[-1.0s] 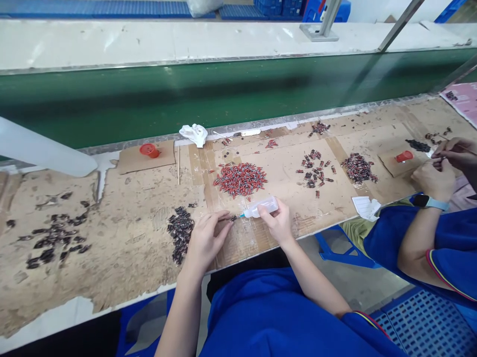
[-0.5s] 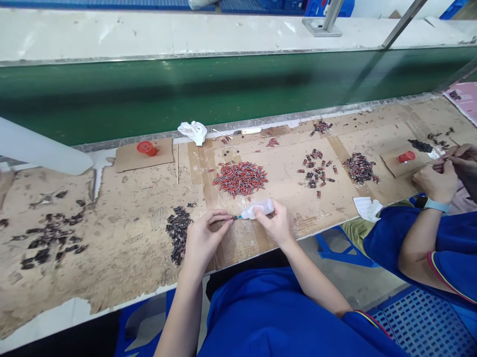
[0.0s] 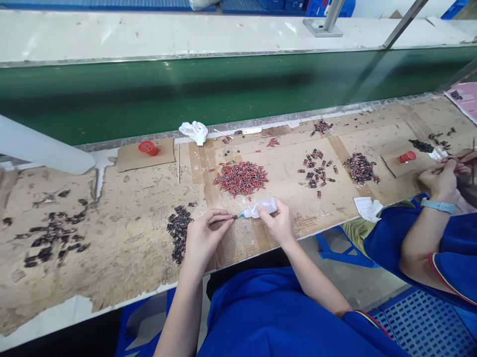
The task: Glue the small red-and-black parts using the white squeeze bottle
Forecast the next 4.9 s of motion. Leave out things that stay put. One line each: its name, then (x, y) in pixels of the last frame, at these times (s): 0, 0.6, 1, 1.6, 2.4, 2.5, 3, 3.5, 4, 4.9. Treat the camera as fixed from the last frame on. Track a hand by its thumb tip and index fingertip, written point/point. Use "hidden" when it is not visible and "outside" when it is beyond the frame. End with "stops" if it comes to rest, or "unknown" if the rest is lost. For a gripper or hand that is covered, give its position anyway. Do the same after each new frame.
small white squeeze bottle with teal tip: (260, 208) (264, 206) (248, 234) (248, 234) (248, 234) (248, 234) (248, 234) (243, 226) (258, 221) (262, 211)
small black plastic part: (235, 217) (234, 216) (209, 222) (247, 216) (247, 214) (247, 214) (253, 213) hidden hidden hidden
small red-and-black part: hidden hidden hidden (247, 198) (249, 210) (250, 210) (255, 211) hidden hidden hidden
left hand: (232, 220)/(227, 217) (229, 219)/(228, 215) (204, 224)/(211, 223) (248, 222)/(246, 215) (249, 219)/(248, 215) (249, 218)/(248, 214) (253, 218)/(250, 211) (222, 213)/(228, 201) (201, 209)/(212, 208) (232, 223)/(233, 217)
right hand: (257, 208)/(260, 210) (260, 206)/(262, 206) (246, 204)/(251, 201) (248, 201)/(243, 201) (248, 213)/(245, 213) (248, 213)/(245, 213) (258, 211)/(253, 209) (238, 235)/(240, 218) (250, 229)/(255, 216) (256, 211)/(260, 215)

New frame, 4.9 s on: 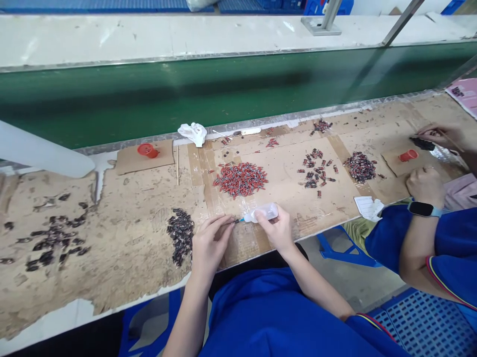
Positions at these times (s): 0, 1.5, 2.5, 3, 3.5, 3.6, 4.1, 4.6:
small black plastic part: (236, 221) (234, 219) (221, 221) (227, 221) (229, 219) (230, 219) (247, 213) hidden
small red-and-black part: hidden hidden (243, 206) (230, 217) (231, 217) (231, 216) (247, 212) hidden
left hand: (231, 224)/(232, 218) (229, 222)/(232, 219) (215, 231)/(217, 223) (225, 232)/(227, 222) (231, 228)/(228, 221) (231, 226)/(228, 221) (248, 219)/(246, 213) (175, 209)/(185, 208)
right hand: (256, 212)/(260, 216) (260, 212)/(267, 206) (242, 208)/(241, 203) (229, 221)/(227, 215) (230, 222)/(230, 217) (230, 223)/(230, 218) (249, 214)/(242, 207) (289, 197)/(292, 185)

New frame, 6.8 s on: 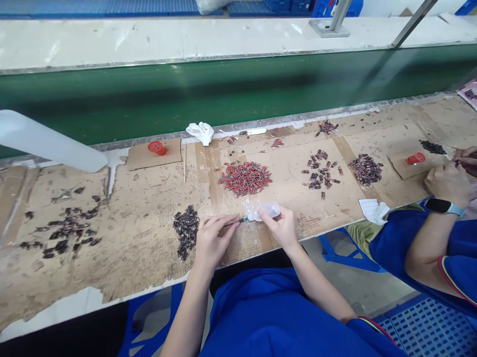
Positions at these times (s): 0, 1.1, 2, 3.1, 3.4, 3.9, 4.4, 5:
small white squeeze bottle with teal tip: (264, 211) (276, 221) (276, 221) (276, 221) (276, 221) (276, 221) (271, 222) (285, 213)
small black plastic part: (241, 220) (224, 218) (226, 217) (241, 214) (235, 215) hidden hidden hidden
small red-and-black part: hidden hidden (229, 214) (242, 214) (236, 214) hidden hidden hidden
left hand: (236, 222)/(237, 220) (220, 223)/(223, 220) (228, 220)/(228, 215) (242, 216)/(241, 214) (235, 216)/(233, 214) (279, 199)/(284, 199) (189, 203)/(194, 202) (193, 201)/(203, 199)

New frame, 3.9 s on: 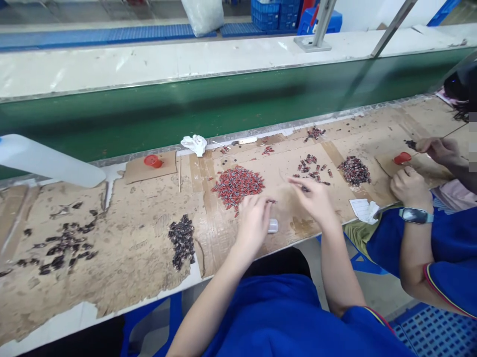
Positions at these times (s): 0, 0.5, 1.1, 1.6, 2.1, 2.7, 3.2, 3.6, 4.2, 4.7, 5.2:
small white squeeze bottle with teal tip: (270, 226) (262, 225) (274, 215) (270, 213) (260, 217) (261, 216) (259, 217) (262, 215) (281, 188) stops
left hand: (270, 203)/(275, 202) (183, 211)/(189, 210) (187, 209)/(198, 206) (228, 229)/(231, 228) (232, 230)/(230, 222) (232, 230)/(229, 224) (233, 230)/(228, 225) (233, 230)/(229, 225) (229, 230)/(233, 226) (227, 227)/(231, 222) (228, 220)/(233, 216)
right hand: (291, 185)/(283, 180) (262, 239)/(260, 218) (267, 222)/(268, 213) (265, 213)/(264, 215) (254, 216)/(257, 223) (255, 216)/(257, 222) (253, 218)/(257, 225) (255, 216)/(256, 220) (274, 190)/(278, 185) (259, 196)/(257, 201) (254, 201)/(253, 203)

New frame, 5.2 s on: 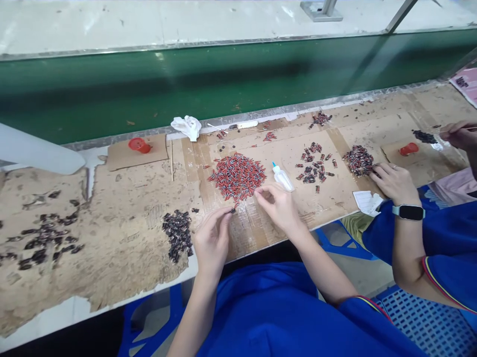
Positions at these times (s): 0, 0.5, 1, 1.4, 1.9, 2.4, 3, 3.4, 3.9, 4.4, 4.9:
small white squeeze bottle with teal tip: (282, 178) (282, 178) (282, 178) (282, 178) (282, 178) (282, 178) (282, 178) (290, 178) (261, 203) (255, 206) (256, 205)
small black plastic part: (233, 210) (236, 208) (238, 211) (239, 214) (242, 217) (242, 223) hidden hidden hidden hidden hidden
small red-and-black part: (255, 192) (238, 206) (239, 209) (240, 213) (243, 216) (243, 223) hidden hidden hidden hidden hidden
small black plastic part: hidden hidden hidden hidden hidden hidden hidden (218, 212) (226, 215) (231, 216) (232, 216)
left hand: (228, 214)/(233, 209) (232, 213)/(236, 207) (235, 216)/(240, 212) (238, 218)/(240, 213) (240, 222)/(240, 217) (243, 226)/(242, 223) (192, 210)/(202, 208) (214, 214)/(217, 212) (222, 217)/(224, 215) (228, 219)/(230, 217) (228, 218)/(230, 217)
right hand: (255, 193)/(254, 195) (242, 208)/(235, 209) (243, 212)/(234, 212) (243, 214)/(233, 215) (245, 219)/(241, 218) (245, 225)/(243, 226) (297, 181)/(303, 174) (282, 186)/(289, 180) (256, 203)/(257, 205) (251, 207)/(254, 211) (252, 204)/(255, 210)

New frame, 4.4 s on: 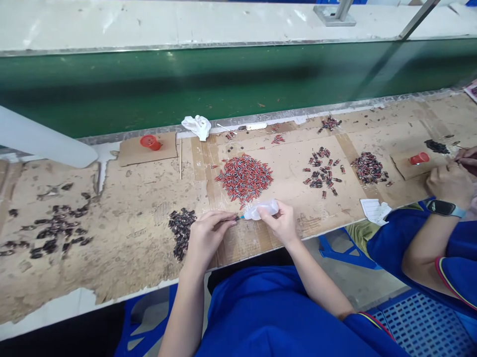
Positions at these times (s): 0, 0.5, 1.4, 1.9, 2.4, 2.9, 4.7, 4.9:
small white squeeze bottle with teal tip: (262, 209) (263, 208) (265, 207) (288, 198) (286, 201) stops
small black plastic part: (236, 217) (237, 217) (236, 217) (236, 217) (226, 213) (233, 212) hidden hidden
left hand: (234, 220)/(235, 218) (234, 219)/(235, 218) (233, 218)/(235, 218) (230, 217)/(235, 218) (221, 217)/(225, 214) (228, 217)/(232, 213) (190, 205)/(193, 208) (194, 208)/(196, 215)
right hand: (257, 209)/(260, 213) (259, 207)/(260, 213) (262, 205)/(264, 209) (281, 199)/(287, 196) (241, 204)/(239, 206) (238, 211)/(232, 212) (298, 192)/(303, 183) (276, 204)/(283, 197)

